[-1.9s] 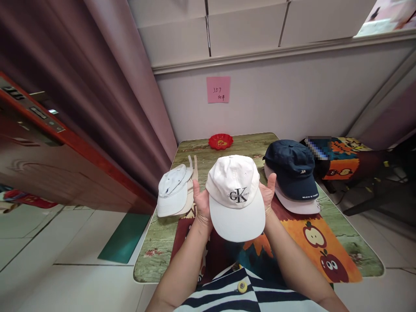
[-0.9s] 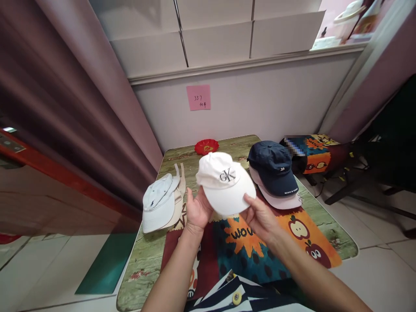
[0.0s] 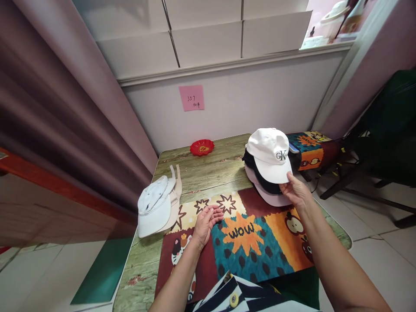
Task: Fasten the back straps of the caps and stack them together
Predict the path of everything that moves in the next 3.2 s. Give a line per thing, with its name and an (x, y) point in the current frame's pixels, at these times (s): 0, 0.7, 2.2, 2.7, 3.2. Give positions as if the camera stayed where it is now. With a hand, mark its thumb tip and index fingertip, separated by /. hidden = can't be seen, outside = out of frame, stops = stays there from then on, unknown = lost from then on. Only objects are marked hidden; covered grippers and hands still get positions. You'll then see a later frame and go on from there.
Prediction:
white cap with CK logo: (270, 154) (273, 165) stops
white cap with small navy polo logo: (155, 205) (155, 205) (160, 205) (156, 201) (206, 207)
left hand: (216, 208)/(218, 207) (216, 210)/(218, 208) (154, 197)/(152, 199) (144, 187)/(147, 189) (190, 195)/(191, 195)
right hand: (285, 173)/(285, 171) (308, 183)/(315, 182) (218, 196)/(220, 198) (218, 196)/(220, 198) (228, 189)/(213, 193)

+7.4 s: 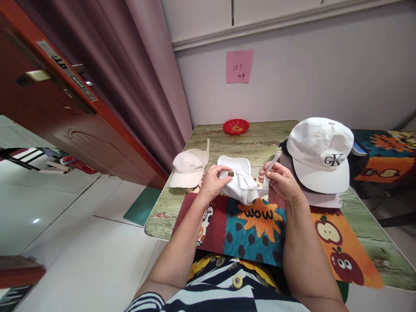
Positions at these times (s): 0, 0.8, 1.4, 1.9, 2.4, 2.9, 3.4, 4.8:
right hand: (265, 174)/(266, 170) (246, 175)/(249, 185) (242, 177)/(241, 181) (243, 176)/(246, 182) (243, 176)/(243, 181) stops

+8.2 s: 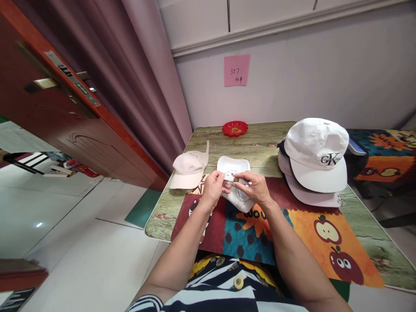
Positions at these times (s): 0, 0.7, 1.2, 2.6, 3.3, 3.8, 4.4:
left hand: (228, 172)/(226, 177) (224, 173)/(222, 178) (224, 172)/(222, 170) (226, 183)/(226, 183) (225, 183)/(224, 184) (224, 184)/(223, 186) (209, 176)/(213, 173)
right hand: (233, 183)/(233, 178) (242, 184)/(243, 188) (239, 182)/(241, 187) (239, 182)/(241, 187) (238, 183)/(241, 188) (237, 185)/(240, 190) (258, 171)/(251, 164)

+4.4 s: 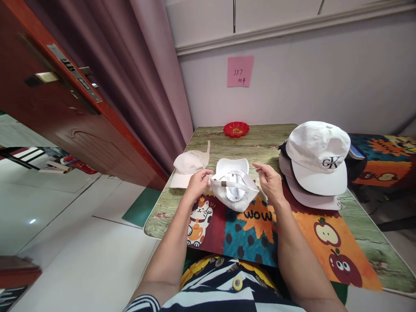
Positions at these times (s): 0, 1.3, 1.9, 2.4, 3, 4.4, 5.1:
white cap with small navy polo logo: (234, 185) (244, 190) (247, 193) (238, 187) (271, 158) (316, 157) (316, 157)
left hand: (210, 176)/(214, 173) (219, 166)/(224, 164) (206, 169)/(235, 165) (201, 165)/(226, 157) (223, 179)/(241, 180) (231, 194)/(241, 194) (230, 195)/(242, 196)
right hand: (260, 172)/(253, 164) (272, 170)/(246, 165) (270, 171)/(257, 164) (262, 171)/(241, 172) (300, 171)/(299, 160) (363, 190)/(385, 192) (299, 150)/(331, 132)

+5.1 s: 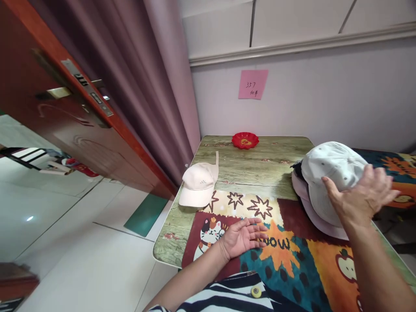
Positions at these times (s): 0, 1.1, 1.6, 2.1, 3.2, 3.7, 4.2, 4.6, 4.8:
pale peach cap: (198, 184) (201, 184) (234, 186) (245, 205) (244, 194) (247, 195) (248, 199) (249, 202) (249, 203)
left hand: (248, 219)/(260, 221) (202, 180)/(186, 171) (234, 190)/(225, 164) (232, 178)/(234, 189) (227, 190)/(230, 187) (250, 193)/(250, 191) (244, 191)/(240, 191) (241, 206)/(251, 201) (244, 198)/(245, 196)
right hand: (325, 178)/(362, 163) (254, 187)/(252, 188) (257, 188)/(245, 187) (265, 194)/(256, 192) (270, 189)/(261, 192) (266, 190)/(263, 181) (274, 189)/(264, 185) (275, 190)/(270, 186) (277, 190)/(271, 190)

